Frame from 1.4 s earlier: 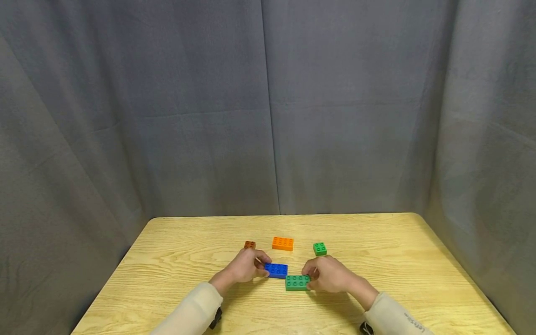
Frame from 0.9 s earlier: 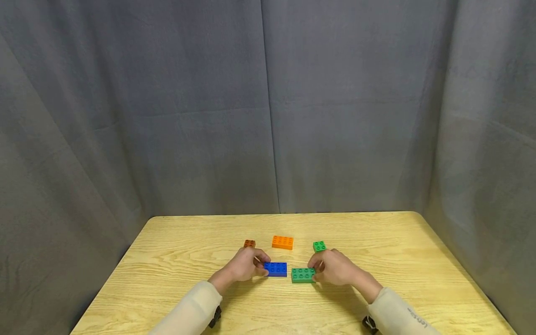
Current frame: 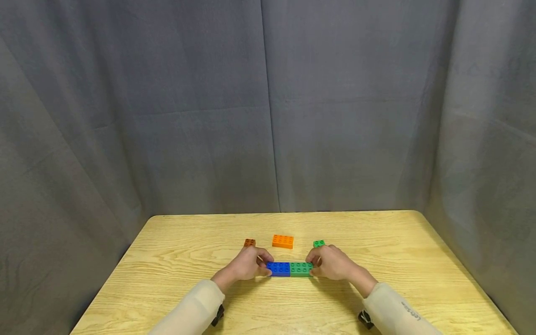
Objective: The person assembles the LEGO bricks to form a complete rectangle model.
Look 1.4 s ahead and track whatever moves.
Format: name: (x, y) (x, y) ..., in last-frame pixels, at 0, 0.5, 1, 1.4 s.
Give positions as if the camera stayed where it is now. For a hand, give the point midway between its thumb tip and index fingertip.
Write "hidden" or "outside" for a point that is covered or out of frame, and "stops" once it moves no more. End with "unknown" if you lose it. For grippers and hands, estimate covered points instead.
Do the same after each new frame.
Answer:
right hand: (307, 263) (306, 262) (305, 250) (301, 243)

